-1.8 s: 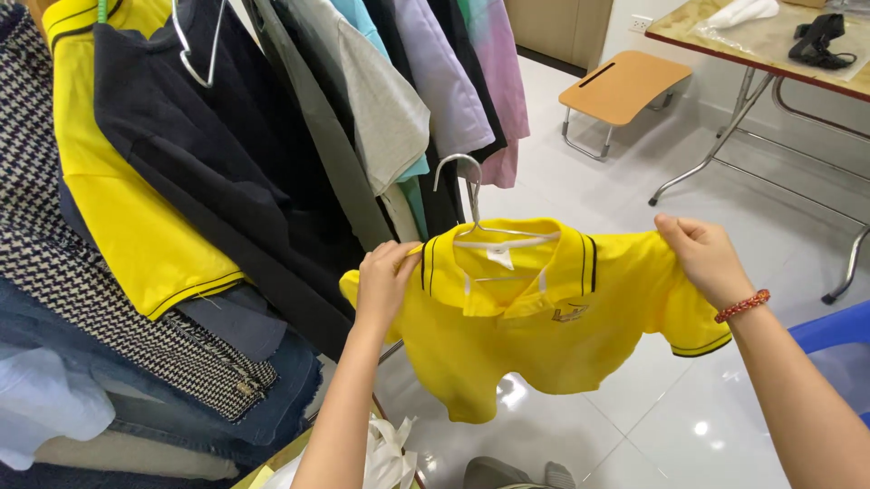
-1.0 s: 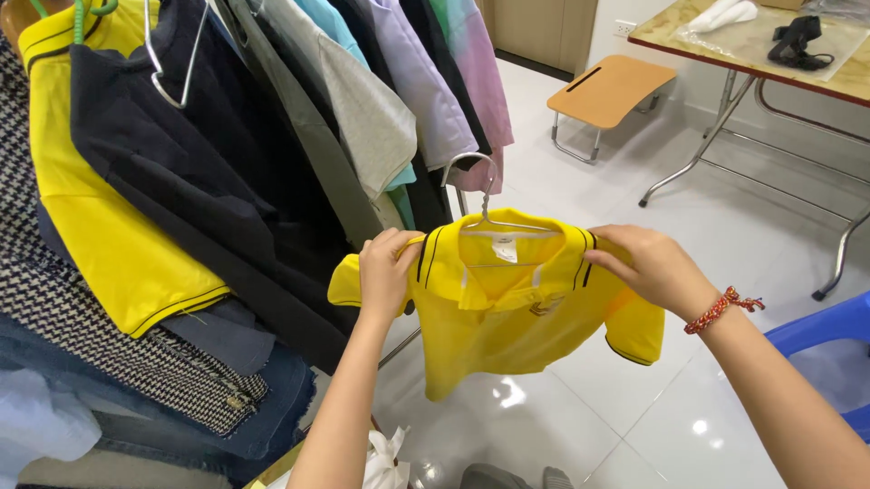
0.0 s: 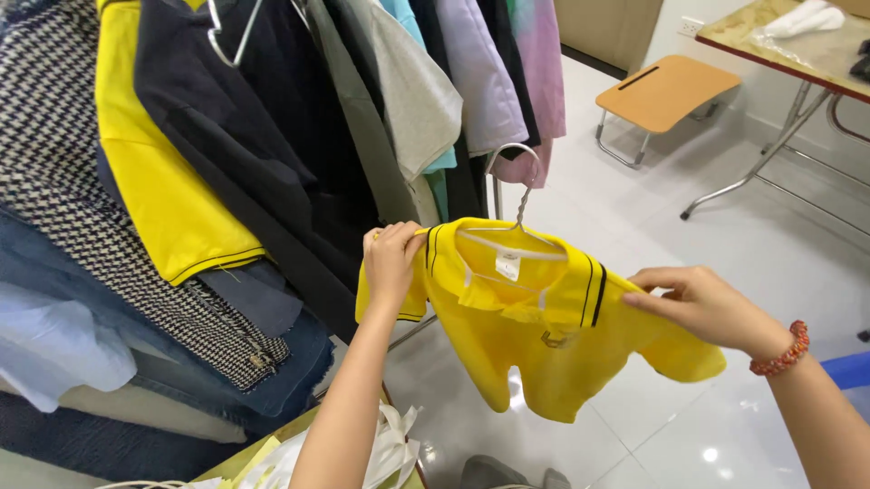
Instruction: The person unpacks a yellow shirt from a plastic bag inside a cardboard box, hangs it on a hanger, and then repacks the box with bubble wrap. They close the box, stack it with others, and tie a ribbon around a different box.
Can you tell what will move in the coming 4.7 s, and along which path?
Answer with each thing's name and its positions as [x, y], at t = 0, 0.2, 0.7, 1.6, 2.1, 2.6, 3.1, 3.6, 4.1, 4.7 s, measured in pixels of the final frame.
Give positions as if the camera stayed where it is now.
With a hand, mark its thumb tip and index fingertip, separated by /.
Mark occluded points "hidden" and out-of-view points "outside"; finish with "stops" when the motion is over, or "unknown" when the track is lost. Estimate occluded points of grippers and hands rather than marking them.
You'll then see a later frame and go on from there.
yellow polo shirt on wire hanger: [530, 323] [519, 323] [410, 248] [318, 91] [328, 114] [344, 201] hidden hidden hidden hidden
left hand: [423, 233]/[421, 241] [389, 232]/[395, 236] [288, 183]/[287, 166] [286, 177]/[279, 150] [358, 225]/[348, 200] [380, 434]/[370, 418] outside unknown
right hand: [626, 296]/[622, 312] [599, 317]/[572, 319] [394, 197]/[376, 194] outside [302, 88]/[306, 30] [395, 344]/[387, 351] outside outside outside outside

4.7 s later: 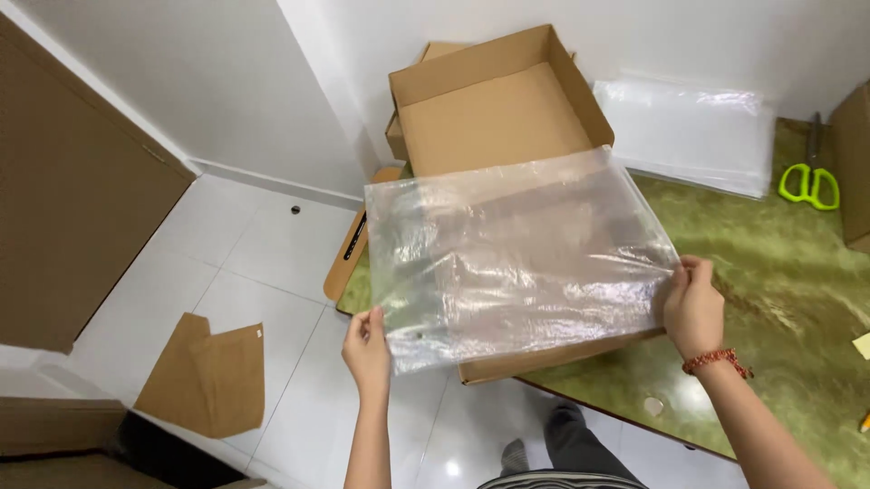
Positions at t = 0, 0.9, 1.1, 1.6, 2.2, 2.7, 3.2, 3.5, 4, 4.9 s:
clear plastic bag: [519, 261] [555, 317] [550, 318] [585, 296] [608, 284] [593, 272] [568, 261] [539, 287] [546, 275] [646, 296]
left hand: [376, 310]/[384, 322] [417, 276]/[415, 284] [405, 287]/[407, 295] [504, 247]/[487, 244] [708, 187]/[686, 192] [669, 158]/[648, 171] [608, 119]/[593, 134] [529, 150]/[527, 158] [478, 217]/[475, 214] [511, 200]/[511, 210]
right hand: [681, 269]/[683, 266] [638, 253]/[649, 235] [638, 248]/[646, 245] [672, 240]/[673, 235] [707, 205]/[697, 198] [676, 204]/[665, 209] [738, 291]/[725, 299] [721, 299]/[709, 318] [614, 374]/[598, 366] [849, 282]/[832, 294]

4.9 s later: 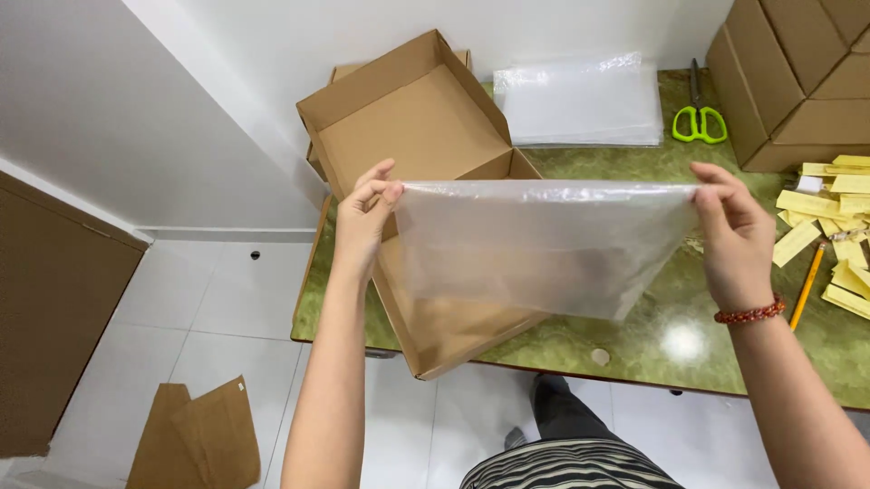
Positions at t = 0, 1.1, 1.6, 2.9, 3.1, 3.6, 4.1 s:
clear plastic bag: [537, 244] [548, 251] [548, 245] [576, 116] [576, 119] [579, 95] [579, 95]
left hand: [399, 186]/[403, 196] [454, 220]/[438, 211] [468, 285]/[470, 281] [549, 130]/[538, 116] [531, 143]/[527, 129] [434, 220]/[419, 197] [394, 312]/[399, 313]
right hand: [699, 191]/[689, 205] [617, 191]/[629, 180] [639, 232]/[641, 231] [648, 125]/[654, 118] [645, 126]/[659, 119] [568, 95]/[565, 101] [464, 97]/[485, 96]

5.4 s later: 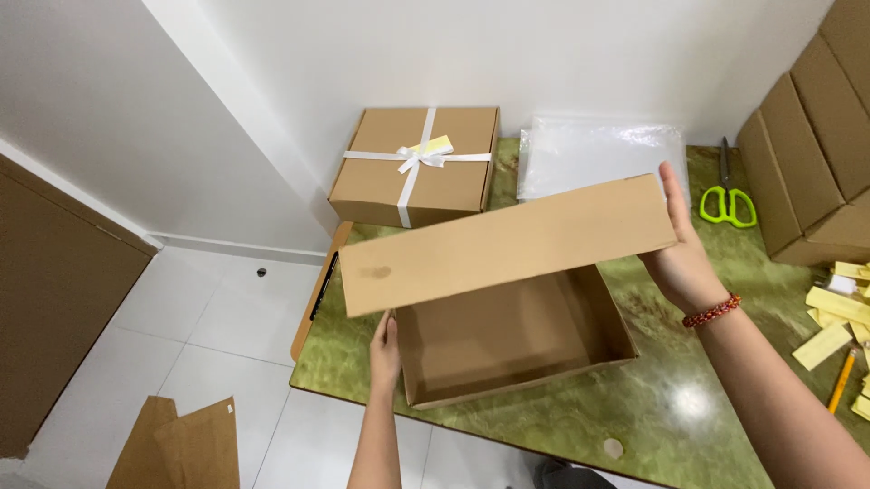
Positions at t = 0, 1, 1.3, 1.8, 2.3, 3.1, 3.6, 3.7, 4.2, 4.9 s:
plain cardboard mailer box: [506, 285] [530, 332] [545, 325] [610, 276] [613, 240] [618, 235] [621, 238] [625, 240] [636, 261] [649, 302]
left hand: [392, 319]/[390, 308] [428, 388]/[411, 365] [390, 364]/[398, 329] [403, 275]/[406, 233] [434, 199]/[432, 180] [437, 205]/[433, 185] [439, 210]/[430, 191] [442, 211]/[433, 193] [485, 237]/[474, 214] [493, 266]/[481, 238]
right hand: [638, 242]/[664, 171] [672, 417]/[643, 360] [698, 382]/[688, 316] [807, 271]/[779, 268] [866, 224]/[807, 198] [813, 232]/[814, 205] [824, 234]/[817, 209] [830, 236]/[820, 212] [832, 264]/[826, 247] [857, 334]/outside

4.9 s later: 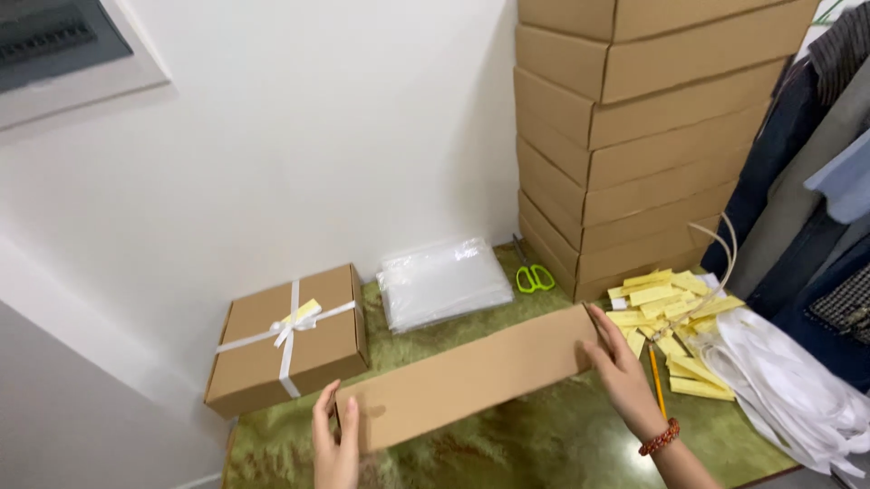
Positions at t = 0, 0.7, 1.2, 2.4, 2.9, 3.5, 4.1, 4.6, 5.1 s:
plain cardboard mailer box: [469, 378] [664, 18] outside outside outside outside outside outside hidden
left hand: [350, 401]/[338, 382] [562, 157]/[483, 150] outside [595, 34]/[553, 28] [598, 59]/[553, 53] [645, 35]/outside [674, 42]/[662, 6] [636, 179]/[647, 154] [579, 306]/[571, 274]
right hand: [586, 343]/[589, 305] [818, 110]/outside outside [776, 2]/outside [786, 3]/outside outside [701, 31]/outside [643, 187]/[657, 157] [639, 286]/[640, 249]

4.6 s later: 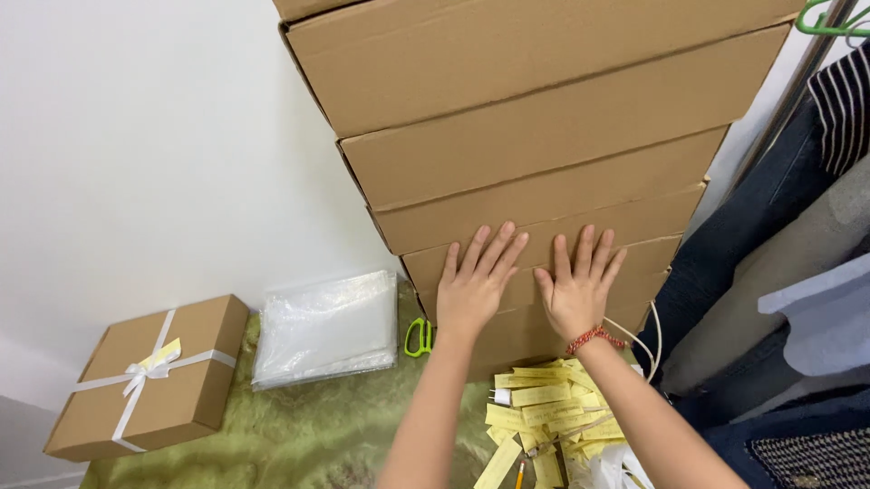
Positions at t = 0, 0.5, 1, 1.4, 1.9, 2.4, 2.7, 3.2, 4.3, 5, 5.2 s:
cardboard box with white ribbon: [150, 376] [150, 376] [150, 376] [150, 376] [150, 376] [138, 383] [141, 392] outside outside outside outside
yellow paper note: [163, 352] [163, 352] [163, 352] [163, 352] [163, 352] [163, 352] [163, 352] [163, 352] [254, 473] [255, 486] outside
left hand: [514, 265]/[527, 235] [442, 409]/[441, 363] [383, 479]/[357, 439] outside outside outside outside outside outside outside/[197, 478] outside/[183, 483]
right hand: [536, 268]/[555, 231] [546, 371]/[557, 322] [428, 427]/[440, 388] outside/[312, 466] [228, 459]/[246, 448] [217, 396]/[238, 377] [228, 407]/[242, 388] outside/[265, 471] outside outside/[208, 485] outside

